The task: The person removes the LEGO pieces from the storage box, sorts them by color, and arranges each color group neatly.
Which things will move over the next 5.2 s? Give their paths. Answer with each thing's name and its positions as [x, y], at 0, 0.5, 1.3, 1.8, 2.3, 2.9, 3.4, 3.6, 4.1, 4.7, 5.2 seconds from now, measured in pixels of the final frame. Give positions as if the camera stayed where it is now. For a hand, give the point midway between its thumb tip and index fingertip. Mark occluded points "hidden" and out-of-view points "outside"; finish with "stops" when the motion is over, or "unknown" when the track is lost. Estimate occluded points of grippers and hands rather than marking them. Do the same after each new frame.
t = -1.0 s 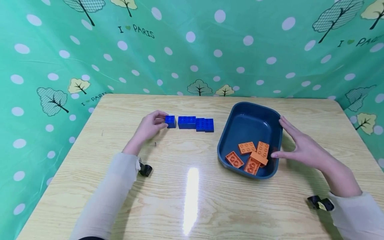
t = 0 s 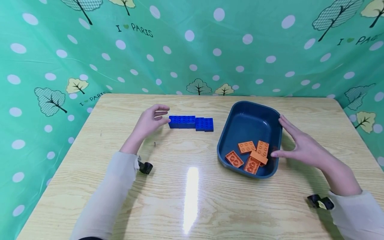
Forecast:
orange LEGO brick: [247, 147] [247, 147] [247, 147] [247, 147] [247, 147] [249, 146] [250, 148] [250, 148] [250, 149] [253, 141] [238, 131]
left hand: [166, 114] [176, 109] [203, 120] [222, 132] [246, 144] [254, 145] [249, 146] [248, 146] [248, 145] [251, 139] [234, 129]

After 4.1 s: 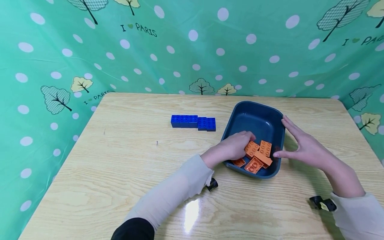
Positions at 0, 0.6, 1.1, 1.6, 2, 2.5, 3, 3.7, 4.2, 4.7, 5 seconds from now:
orange LEGO brick: [252, 149] [255, 141] [240, 131] [215, 126] [212, 132] [211, 139] stops
left hand: [250, 145] [253, 139] [237, 129] [211, 125] [208, 131] [207, 138] [208, 137] [238, 132] [265, 150] [259, 156] [258, 157]

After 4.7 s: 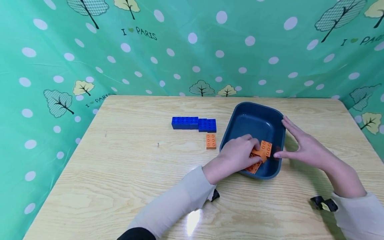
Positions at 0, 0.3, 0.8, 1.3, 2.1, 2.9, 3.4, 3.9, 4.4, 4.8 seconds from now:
orange LEGO brick: [259, 155] [258, 154] [256, 150] [254, 141] [204, 133] [202, 140] stops
left hand: [260, 157] [258, 158] [257, 151] [254, 143] [204, 133] [200, 142] [202, 140] [217, 130] [247, 134] [262, 143]

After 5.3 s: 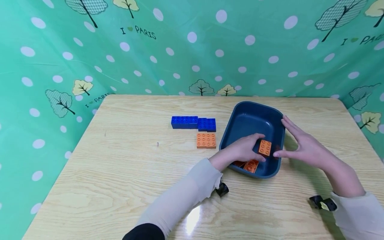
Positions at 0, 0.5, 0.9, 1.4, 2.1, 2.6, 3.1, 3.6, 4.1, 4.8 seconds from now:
orange LEGO brick: [265, 148] [264, 151] [265, 146] [249, 130] [195, 128] [190, 138] stops
left hand: [266, 148] [263, 150] [264, 146] [246, 129] [192, 128] [187, 137] [190, 139] [197, 134] [224, 136] [258, 165]

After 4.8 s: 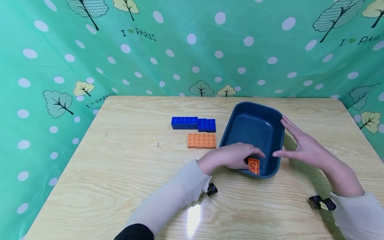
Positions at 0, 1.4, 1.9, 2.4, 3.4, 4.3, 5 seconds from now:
orange LEGO brick: [254, 167] [259, 164] [259, 154] [263, 160] [260, 155] [180, 133] [182, 140]
left hand: [257, 165] [261, 165] [256, 147] [263, 157] [262, 156] [179, 134] [183, 140]

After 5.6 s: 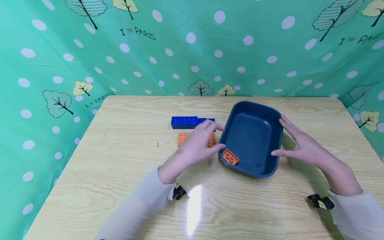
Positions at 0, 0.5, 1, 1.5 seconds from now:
orange LEGO brick: [230, 157] [228, 149] [226, 141] [225, 132]
left hand: [223, 138] [246, 153] [247, 150] [222, 126]

